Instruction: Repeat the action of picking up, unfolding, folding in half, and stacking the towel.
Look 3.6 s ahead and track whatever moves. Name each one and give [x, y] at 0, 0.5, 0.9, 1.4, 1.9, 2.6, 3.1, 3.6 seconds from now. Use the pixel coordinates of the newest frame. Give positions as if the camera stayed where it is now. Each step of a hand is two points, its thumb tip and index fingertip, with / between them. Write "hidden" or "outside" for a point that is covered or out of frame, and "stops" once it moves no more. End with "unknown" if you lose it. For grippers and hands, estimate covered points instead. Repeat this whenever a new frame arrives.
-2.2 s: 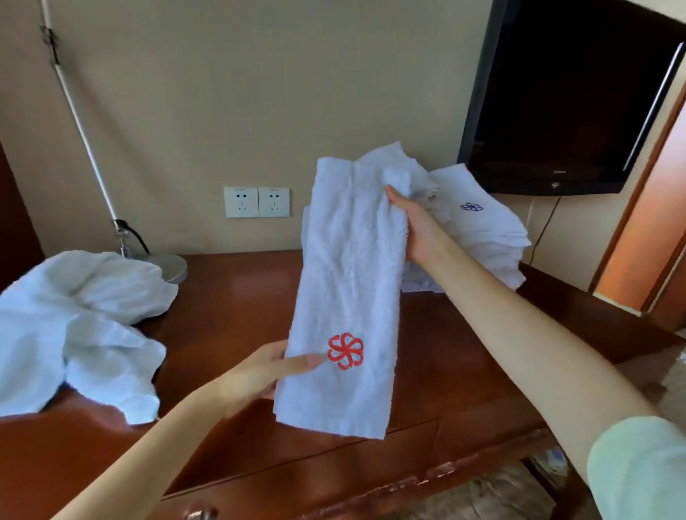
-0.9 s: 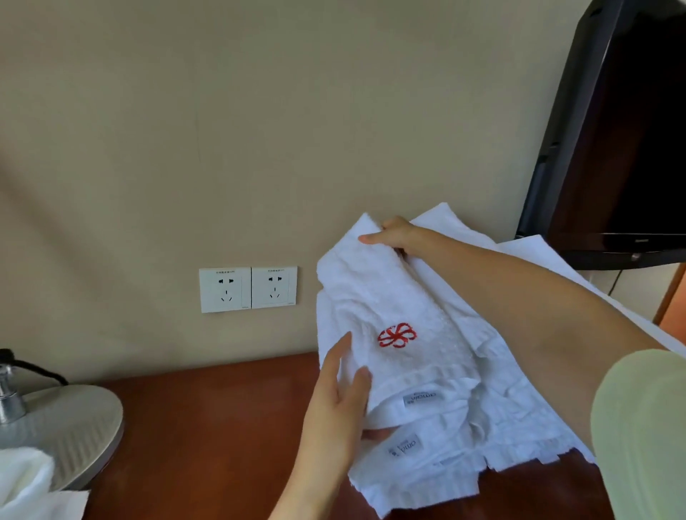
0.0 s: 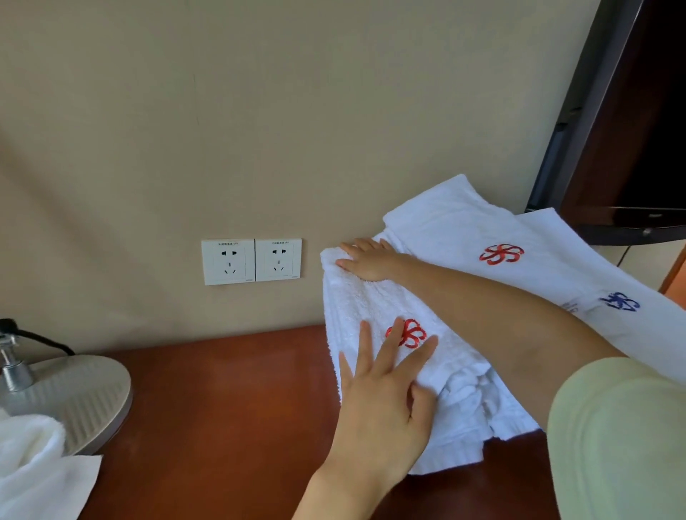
white towel with red flower logo: [38, 470] [38, 470] [38, 470] [38, 470] outside [242, 440] [236, 479] [326, 443]
left hand: [419, 384]/[436, 329] [409, 434]/[434, 362] outside unknown
right hand: [340, 260]/[344, 242] [362, 290]/[356, 276] [398, 470]/[372, 439] outside outside outside/[328, 507] outside outside/[530, 502]

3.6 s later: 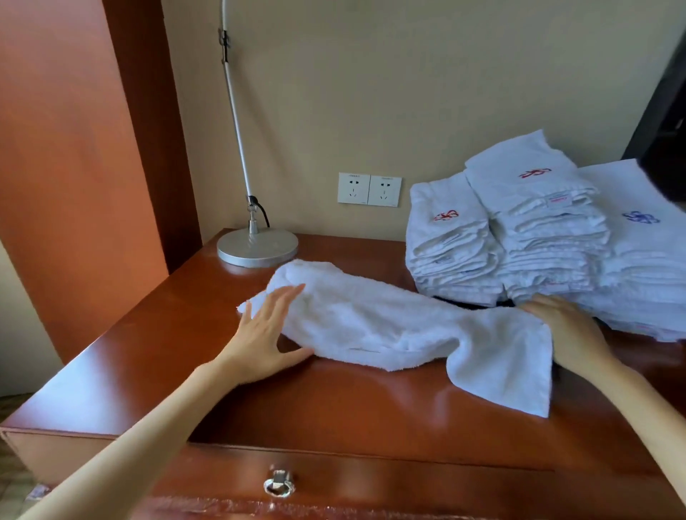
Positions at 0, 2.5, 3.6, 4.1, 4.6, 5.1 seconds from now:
white towel with red flower logo: [402, 327] [396, 376] [456, 367] [455, 351] [427, 365] [427, 372]
left hand: [313, 343]/[301, 281] [270, 289]/[267, 284] [261, 347]/[270, 307] [223, 313]/[227, 325] [218, 350]/[212, 363] [290, 340]/[285, 310]
right hand: [534, 338]/[518, 321] [568, 347]/[587, 353] [339, 327]/[343, 313] [290, 352]/[280, 311] [267, 364]/[253, 397] [352, 330]/[365, 310]

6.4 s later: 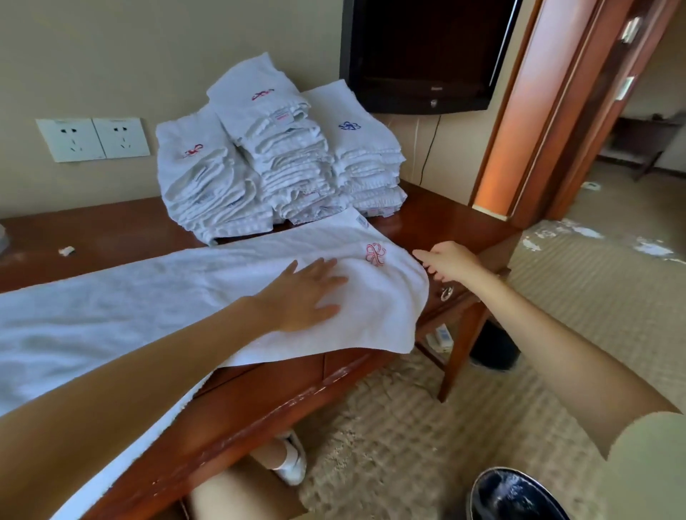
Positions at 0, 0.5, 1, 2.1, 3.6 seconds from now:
white towel with red flower logo: [182, 300] [193, 314] [205, 318] [229, 329] [201, 341]
left hand: [338, 304]/[347, 273] [354, 340]/[371, 295] [346, 349]/[379, 300] [302, 271]/[310, 284] [280, 300]/[275, 289]
right hand: [411, 251]/[426, 271] [417, 314]/[411, 315] [461, 282]/[458, 286] [425, 263]/[406, 248] [335, 266]/[332, 256]

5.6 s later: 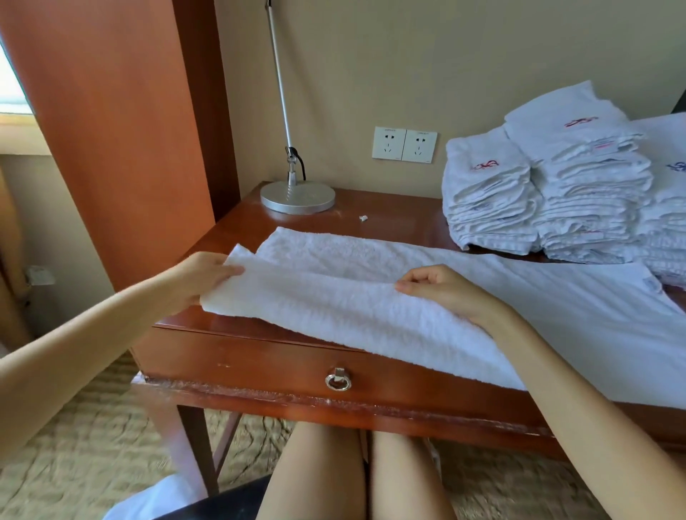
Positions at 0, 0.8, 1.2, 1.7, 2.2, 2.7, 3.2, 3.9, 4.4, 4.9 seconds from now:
white towel with red flower logo: [450, 316] [445, 313] [414, 303] [452, 309] [433, 331] [462, 310] [455, 314] [510, 331] [500, 332] [437, 329]
left hand: [243, 271]/[246, 278] [232, 272]/[228, 244] [541, 363]/[559, 333] [555, 393]/[608, 346] [562, 321]/[564, 295] [495, 271]/[500, 250] [469, 255]/[448, 247] [507, 304]/[533, 293] [507, 353]/[506, 349] [389, 296]/[374, 277]
right hand: [395, 289]/[392, 295] [482, 291]/[504, 313] [581, 321]/[593, 333] outside [680, 306]/outside [637, 277]/[651, 286] [637, 268]/[642, 275] outside outside [455, 290]/[447, 291]

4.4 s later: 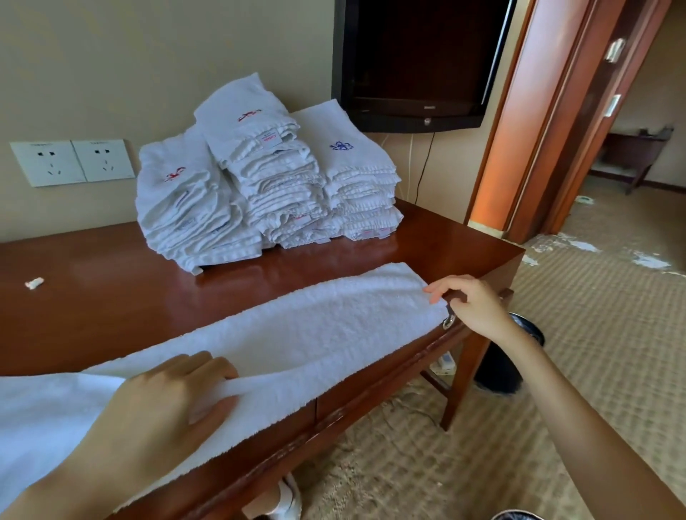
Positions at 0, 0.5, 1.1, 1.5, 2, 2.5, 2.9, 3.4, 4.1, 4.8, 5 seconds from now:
white towel with red flower logo: [236, 370] [148, 420] [180, 398] [151, 415] [91, 458] [120, 425] [125, 424] [179, 400] [215, 384] [206, 341] [221, 343]
left hand: [230, 407]/[234, 398] [18, 440]/[32, 392] outside outside outside outside outside outside [251, 307]/[235, 299] [236, 272]/[226, 275] [271, 289]/[259, 282]
right hand: [458, 301]/[433, 305] [149, 360]/[151, 359] outside outside outside outside outside outside [381, 264]/[400, 265] [354, 236]/[369, 240] [366, 239]/[386, 252]

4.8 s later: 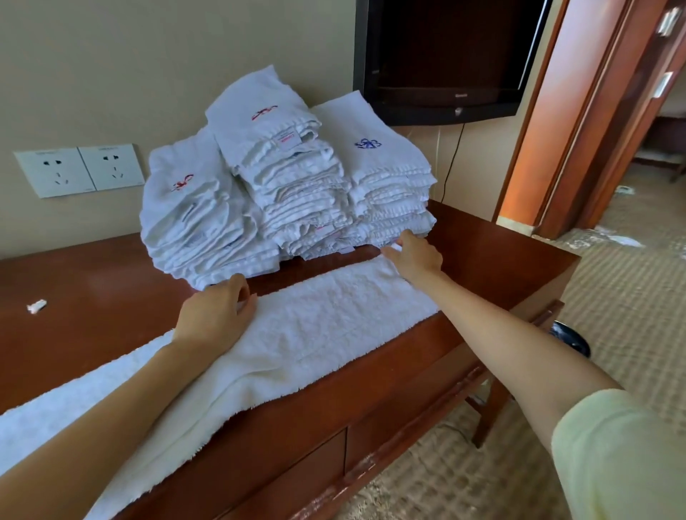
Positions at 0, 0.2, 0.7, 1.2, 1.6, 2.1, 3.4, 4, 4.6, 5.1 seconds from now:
white towel with red flower logo: [220, 370] [236, 376] [196, 365] [182, 383] [184, 377] [163, 401] [102, 444] [87, 450] outside outside
left hand: [253, 293]/[241, 295] [291, 318]/[278, 307] [293, 368]/[281, 360] [301, 387]/[290, 383] [303, 385]/[301, 319] [299, 393]/[311, 351] outside/[86, 456] outside/[166, 421] outside outside
right hand: [382, 247]/[399, 249] [397, 249]/[420, 265] [424, 271]/[427, 271] [440, 282]/[445, 285] [428, 278]/[441, 290] [402, 269]/[410, 286] [397, 276]/[410, 268] [374, 261]/[383, 259] outside outside

